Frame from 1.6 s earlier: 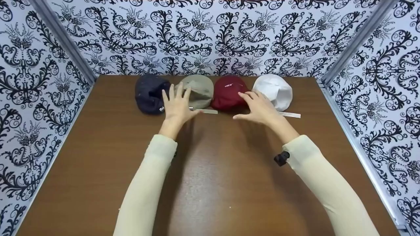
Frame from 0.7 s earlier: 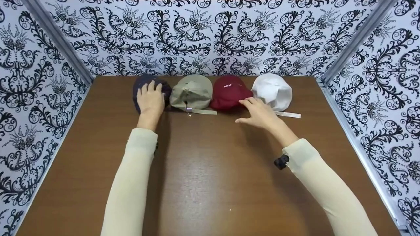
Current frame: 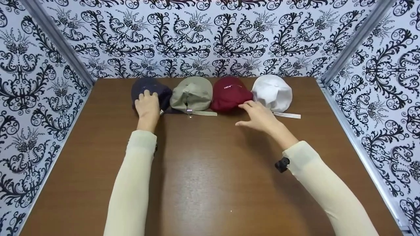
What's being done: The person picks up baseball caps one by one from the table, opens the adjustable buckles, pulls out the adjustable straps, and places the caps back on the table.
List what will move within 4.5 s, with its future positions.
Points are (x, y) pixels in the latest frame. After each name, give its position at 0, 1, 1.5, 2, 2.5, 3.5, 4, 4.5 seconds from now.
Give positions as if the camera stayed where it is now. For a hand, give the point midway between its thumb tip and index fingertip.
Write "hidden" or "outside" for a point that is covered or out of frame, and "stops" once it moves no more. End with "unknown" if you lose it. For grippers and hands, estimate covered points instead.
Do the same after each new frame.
navy blue baseball cap: (151, 96) (150, 112) (157, 118) (169, 118) (182, 115) (196, 117) (200, 118) (201, 119)
left hand: (155, 98) (150, 101) (152, 100) (159, 97) (172, 93) (191, 95) stops
right hand: (238, 116) (234, 119) (231, 121) (229, 122) (228, 125) (216, 134) (218, 126) (221, 127)

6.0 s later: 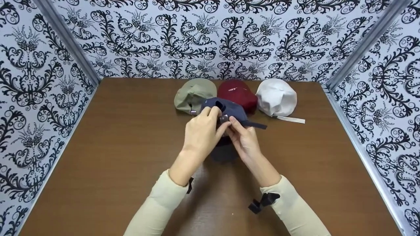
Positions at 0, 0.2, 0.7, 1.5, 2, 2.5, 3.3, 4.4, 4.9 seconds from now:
navy blue baseball cap: (224, 122) (225, 122) (229, 123) (234, 123) (234, 123) (232, 124) (226, 121) stops
left hand: (225, 120) (225, 120) (224, 122) (223, 122) (221, 122) (226, 142) (222, 126) stops
right hand: (232, 117) (232, 118) (231, 118) (230, 120) (229, 122) (235, 122) (238, 122) stops

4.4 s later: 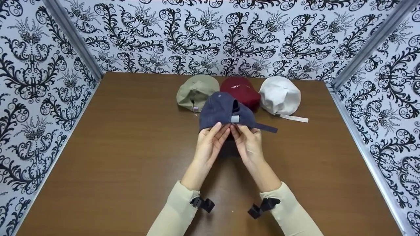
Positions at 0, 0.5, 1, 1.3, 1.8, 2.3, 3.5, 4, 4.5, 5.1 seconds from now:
left hand: (222, 125) (224, 124) (219, 123) (217, 124) (210, 123) (201, 125) (196, 126) (202, 135) (220, 96) (225, 99)

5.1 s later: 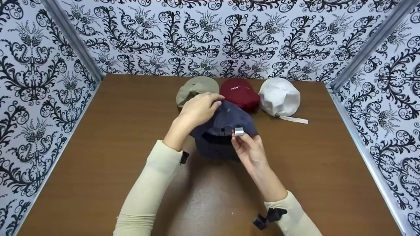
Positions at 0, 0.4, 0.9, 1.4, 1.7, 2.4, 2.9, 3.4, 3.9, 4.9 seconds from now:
navy blue baseball cap: (223, 127) (222, 127) (218, 130) (216, 135) (207, 134) (181, 140) (167, 138) (162, 124) (158, 108) (152, 100)
left hand: (224, 101) (221, 101) (215, 104) (215, 110) (203, 111) (174, 120) (164, 127) (158, 117) (149, 99) (187, 89)
right hand: (241, 132) (241, 133) (240, 134) (237, 136) (231, 142) (218, 149) (216, 153) (217, 154) (220, 153) (221, 153)

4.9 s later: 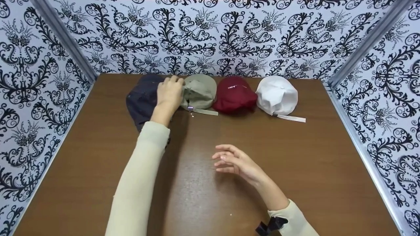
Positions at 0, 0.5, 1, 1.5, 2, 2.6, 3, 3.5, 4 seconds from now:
khaki baseball cap: (197, 92) (197, 92) (197, 92) (197, 93) (196, 101) (200, 109) (203, 115) (210, 123) (213, 128)
left hand: (183, 89) (195, 90) (195, 91) (191, 93) (193, 87) (196, 86) (199, 92) (205, 97) (205, 100)
right hand: (219, 154) (221, 155) (222, 155) (222, 156) (222, 155) (223, 156) (221, 153) (227, 146) (235, 147)

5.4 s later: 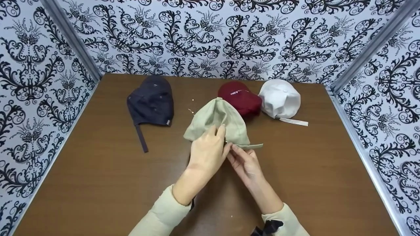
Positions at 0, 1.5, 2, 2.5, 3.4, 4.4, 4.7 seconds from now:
khaki baseball cap: (217, 123) (222, 125) (223, 124) (224, 124) stops
left hand: (228, 138) (221, 144) (222, 145) (231, 160) (221, 143) stops

